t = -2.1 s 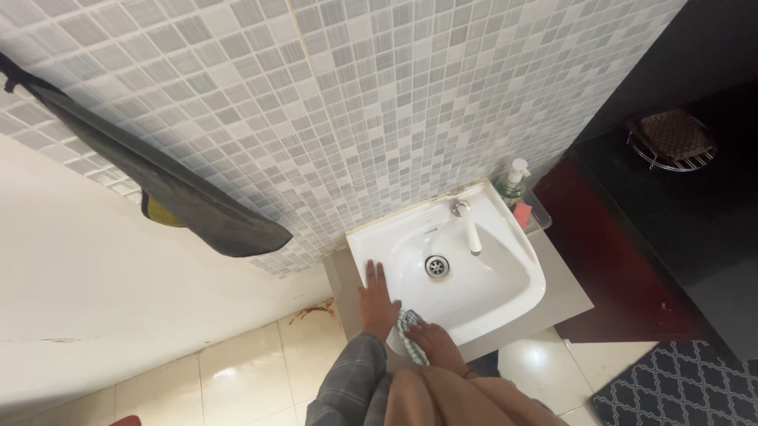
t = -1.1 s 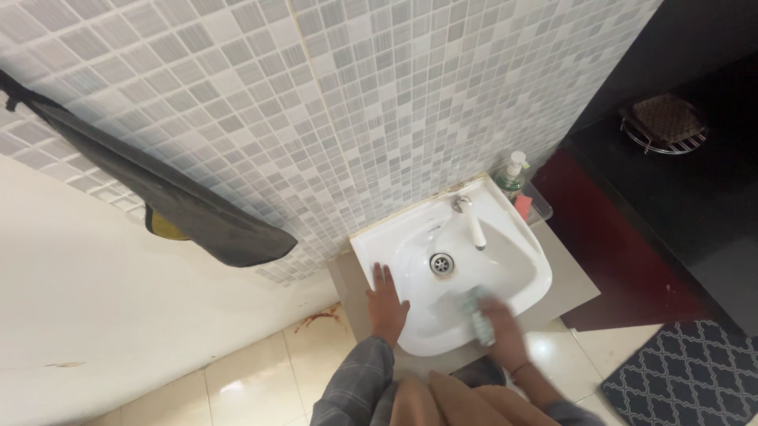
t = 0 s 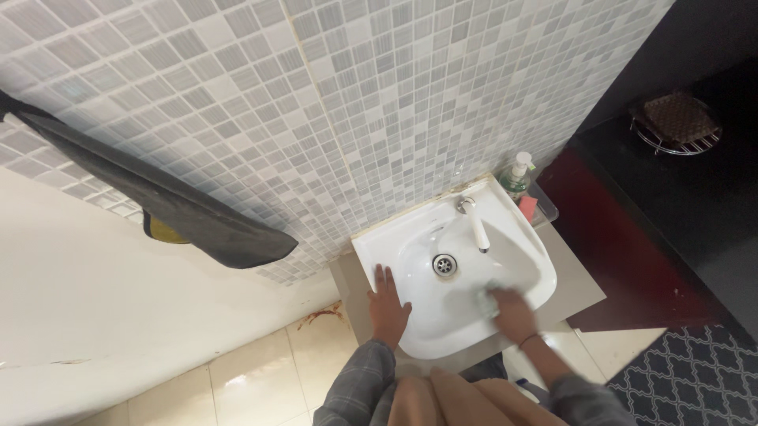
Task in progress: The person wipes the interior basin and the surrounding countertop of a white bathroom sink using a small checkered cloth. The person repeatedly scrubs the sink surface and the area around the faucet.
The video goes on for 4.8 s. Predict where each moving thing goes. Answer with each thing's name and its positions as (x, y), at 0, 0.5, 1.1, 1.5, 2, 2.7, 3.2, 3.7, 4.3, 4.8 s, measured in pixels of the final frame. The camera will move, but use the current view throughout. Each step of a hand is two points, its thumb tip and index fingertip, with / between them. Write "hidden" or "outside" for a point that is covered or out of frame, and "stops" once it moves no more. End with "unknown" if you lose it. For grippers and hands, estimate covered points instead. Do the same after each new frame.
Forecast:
green and white checkered cloth: (489, 299) (506, 296) (438, 322) (485, 282) (417, 317) (446, 301) (489, 298) (514, 309) (472, 325) (513, 293)
left hand: (409, 306)/(384, 266) (408, 306)/(384, 266) (411, 306)/(387, 266) (411, 306)/(387, 267) (410, 305)/(387, 266) (412, 302)/(389, 264) (420, 302)/(380, 264) (416, 308)/(387, 278) (423, 325)/(391, 291) (424, 326)/(390, 293)
right hand: (496, 308)/(488, 290) (506, 312)/(504, 288) (445, 329)/(443, 318) (483, 295)/(487, 286) (422, 332)/(429, 321) (453, 304)/(453, 297) (497, 306)/(492, 298) (536, 322)/(509, 305) (491, 336)/(474, 317) (524, 302)/(513, 287)

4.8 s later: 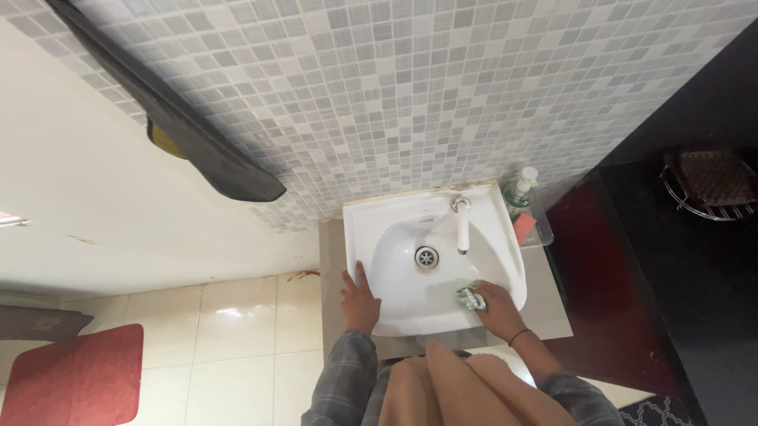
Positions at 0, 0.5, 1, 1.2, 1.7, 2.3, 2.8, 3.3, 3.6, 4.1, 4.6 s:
green and white checkered cloth: (471, 297) (345, 363) (364, 393) (353, 398) (361, 409) (345, 425) (393, 247) (408, 207) (429, 237) (444, 305) (465, 295)
left hand: (379, 303)/(356, 263) (337, 226)/(331, 221) (319, 201)/(319, 197) (291, 191)/(294, 190) (315, 223)/(311, 213) (284, 196)/(280, 191) (539, 327)/(514, 312) (542, 392)/(516, 395) (474, 370)/(474, 360) (384, 304)/(365, 281) (396, 304)/(379, 281)
right hand: (479, 308)/(474, 291) (327, 371)/(320, 351) (338, 402)/(338, 395) (340, 396)/(337, 371) (339, 421)/(342, 404) outside (373, 225)/(386, 224) (403, 180)/(406, 190) (439, 221)/(431, 223) (457, 313)/(443, 293) (474, 307)/(463, 289)

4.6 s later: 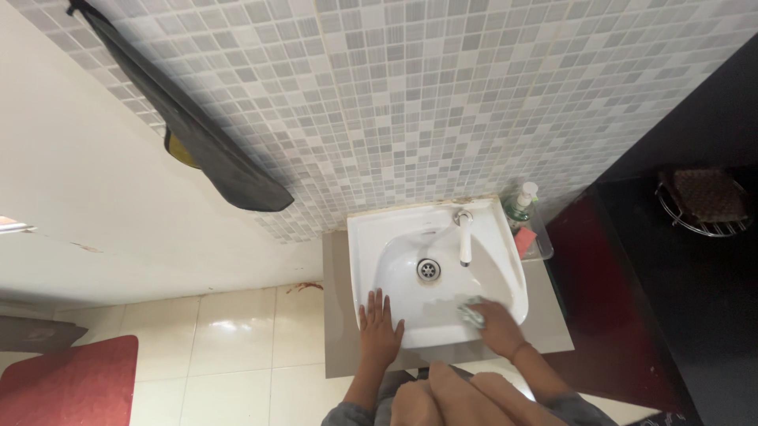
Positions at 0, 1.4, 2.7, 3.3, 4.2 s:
green and white checkered cloth: (471, 312) (490, 255) (510, 270) (508, 269) (491, 259)
left hand: (402, 321)/(385, 296) (383, 309)/(350, 272) stops
right hand: (480, 324)/(469, 306) (501, 276)/(491, 247) (508, 301)/(509, 268) (508, 299)/(504, 267) (492, 290)/(488, 259)

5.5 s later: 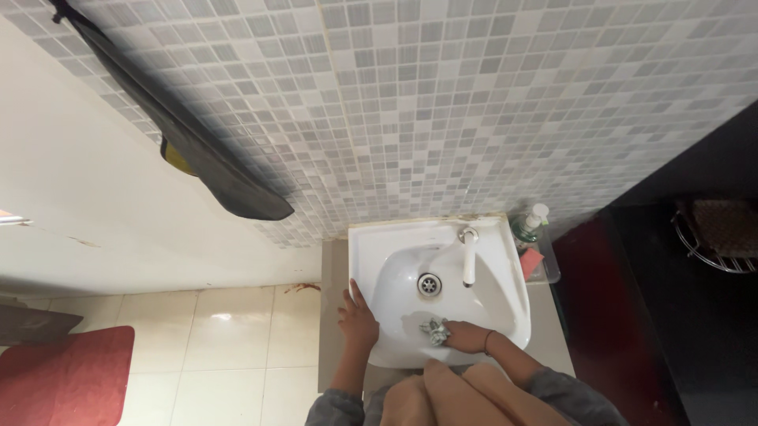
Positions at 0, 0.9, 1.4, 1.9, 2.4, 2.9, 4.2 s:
green and white checkered cloth: (436, 331) (510, 299) (493, 241) (489, 227) (493, 269) (497, 276) (523, 328)
right hand: (440, 341)/(443, 330) (505, 334)/(507, 298) (483, 274)/(486, 240) (480, 260)/(483, 226) (501, 289)/(493, 266) (499, 304)/(496, 273) (523, 354)/(518, 327)

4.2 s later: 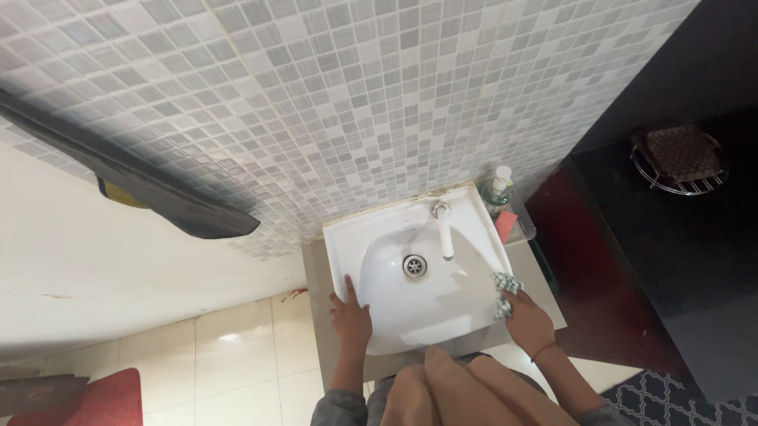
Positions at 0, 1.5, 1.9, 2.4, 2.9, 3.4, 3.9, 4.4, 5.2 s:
green and white checkered cloth: (506, 291) (469, 205) (468, 224) (495, 287) (481, 262) (461, 207) (484, 277) (488, 299) (387, 329)
right hand: (508, 316)/(501, 291) (473, 227)/(458, 195) (472, 244)/(478, 206) (498, 313)/(510, 274) (485, 284)/(496, 251) (456, 228)/(470, 199) (486, 301)/(498, 268) (490, 324)/(503, 285) (395, 343)/(381, 326)

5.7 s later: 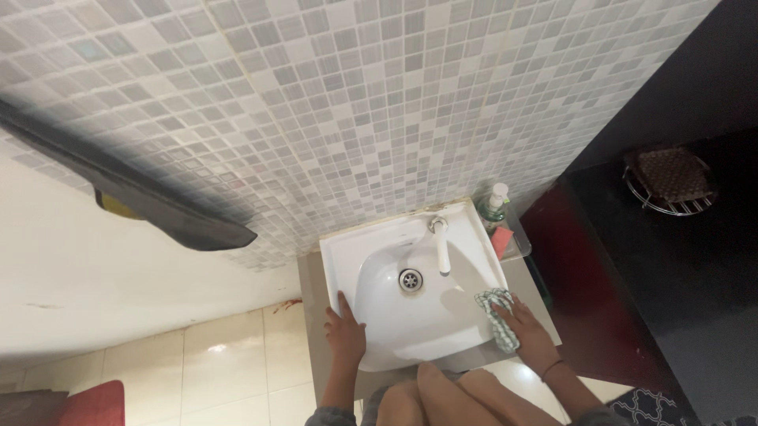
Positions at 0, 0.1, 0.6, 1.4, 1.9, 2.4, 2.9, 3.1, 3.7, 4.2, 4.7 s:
green and white checkered cloth: (497, 315) (493, 308) (448, 218) (482, 319) (459, 237) (465, 262) (484, 303) (471, 275) (460, 241) (483, 305) (459, 242)
right hand: (508, 330)/(492, 304) (510, 329)/(492, 297) (452, 235)/(452, 207) (489, 343)/(487, 304) (457, 261)/(465, 228) (473, 280)/(475, 250) (492, 326)/(494, 291) (471, 294)/(481, 262) (460, 265)/(468, 234) (480, 335)/(496, 294) (456, 262)/(469, 231)

